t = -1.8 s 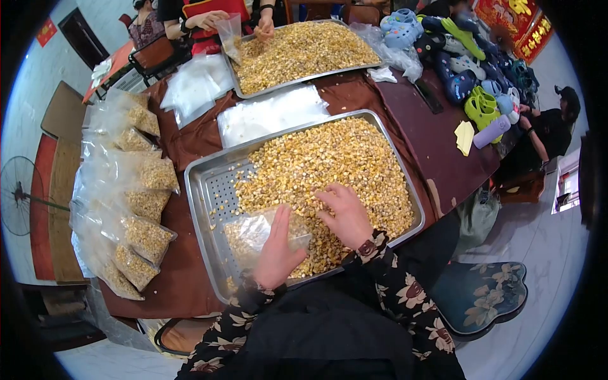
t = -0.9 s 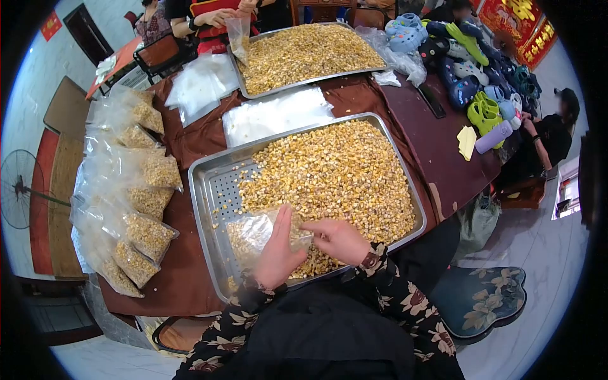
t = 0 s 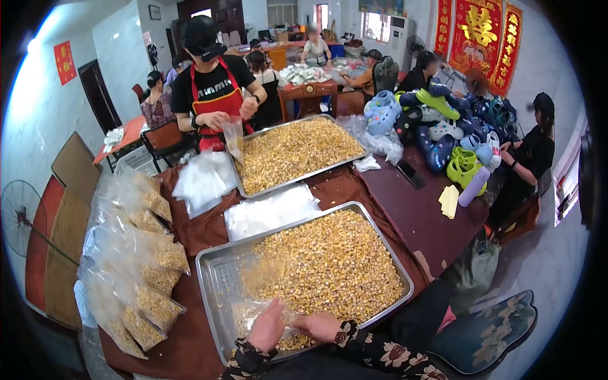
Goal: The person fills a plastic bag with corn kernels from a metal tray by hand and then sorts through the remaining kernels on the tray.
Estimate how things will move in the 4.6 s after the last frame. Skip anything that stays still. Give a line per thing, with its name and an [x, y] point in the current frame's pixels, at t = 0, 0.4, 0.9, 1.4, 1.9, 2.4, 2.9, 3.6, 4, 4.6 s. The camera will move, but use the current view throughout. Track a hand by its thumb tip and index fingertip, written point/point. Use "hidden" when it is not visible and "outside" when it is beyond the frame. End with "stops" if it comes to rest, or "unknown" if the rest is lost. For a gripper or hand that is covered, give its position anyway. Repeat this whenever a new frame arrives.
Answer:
left hand: [280, 323]/[285, 305] [287, 323]/[282, 300] [299, 327]/[287, 300] [300, 324]/[283, 297] [298, 328]/[282, 299] [305, 327]/[286, 299] [297, 328]/[283, 301] [297, 321]/[287, 293] stops
right hand: [296, 330]/[297, 327] [318, 303]/[319, 283] [321, 295]/[320, 287] [298, 299]/[296, 295] [316, 295]/[311, 286] [295, 309]/[292, 302] [318, 303]/[318, 289] [301, 299]/[301, 294] [328, 290]/[332, 272] [303, 308]/[300, 297]

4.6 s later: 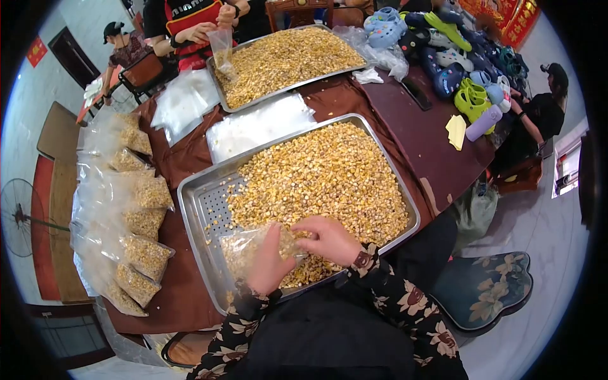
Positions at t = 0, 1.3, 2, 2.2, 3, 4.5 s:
clear plastic bag of corn kernels: [256, 251] [252, 251] [253, 251] [253, 250] [254, 250] [234, 256]
left hand: [289, 257]/[274, 222] [292, 260]/[276, 226] [292, 259]/[275, 226] [291, 259]/[275, 225] [289, 258]/[275, 223] [231, 259]/[229, 247]
right hand: [299, 242]/[296, 229] [326, 217]/[331, 185] [310, 224]/[311, 215] [300, 237]/[299, 217] [319, 226]/[320, 218] [264, 245]/[247, 230]

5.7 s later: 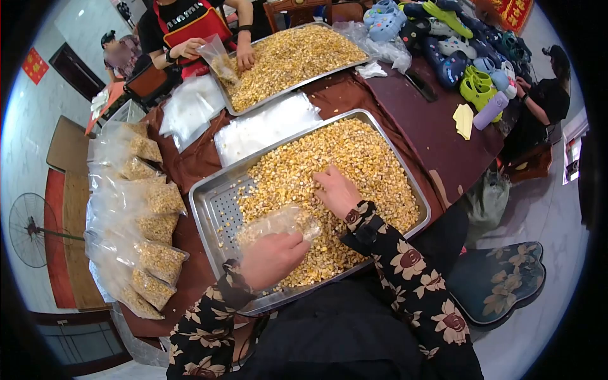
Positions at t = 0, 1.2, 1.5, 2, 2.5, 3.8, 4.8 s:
left hand: [298, 255]/[301, 249] [285, 245]/[287, 242] [290, 252]/[294, 250] [293, 252]/[298, 249] [292, 254]/[301, 248] stops
right hand: [318, 194]/[317, 181] [329, 203]/[325, 189] [326, 203]/[324, 191] [309, 224]/[305, 217] [335, 232]/[333, 200] [342, 228]/[345, 207] [333, 227]/[332, 208]

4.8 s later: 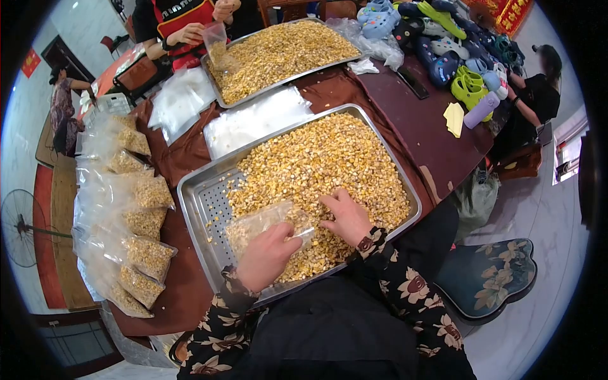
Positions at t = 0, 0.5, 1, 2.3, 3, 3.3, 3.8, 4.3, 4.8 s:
right hand: [325, 221]/[324, 201] [323, 213]/[321, 206] [350, 194]/[350, 186] [375, 192]/[383, 179] [352, 210]/[355, 197] [343, 207]/[344, 204] [353, 169]/[357, 151] [349, 188]/[349, 186] [324, 202]/[322, 192]

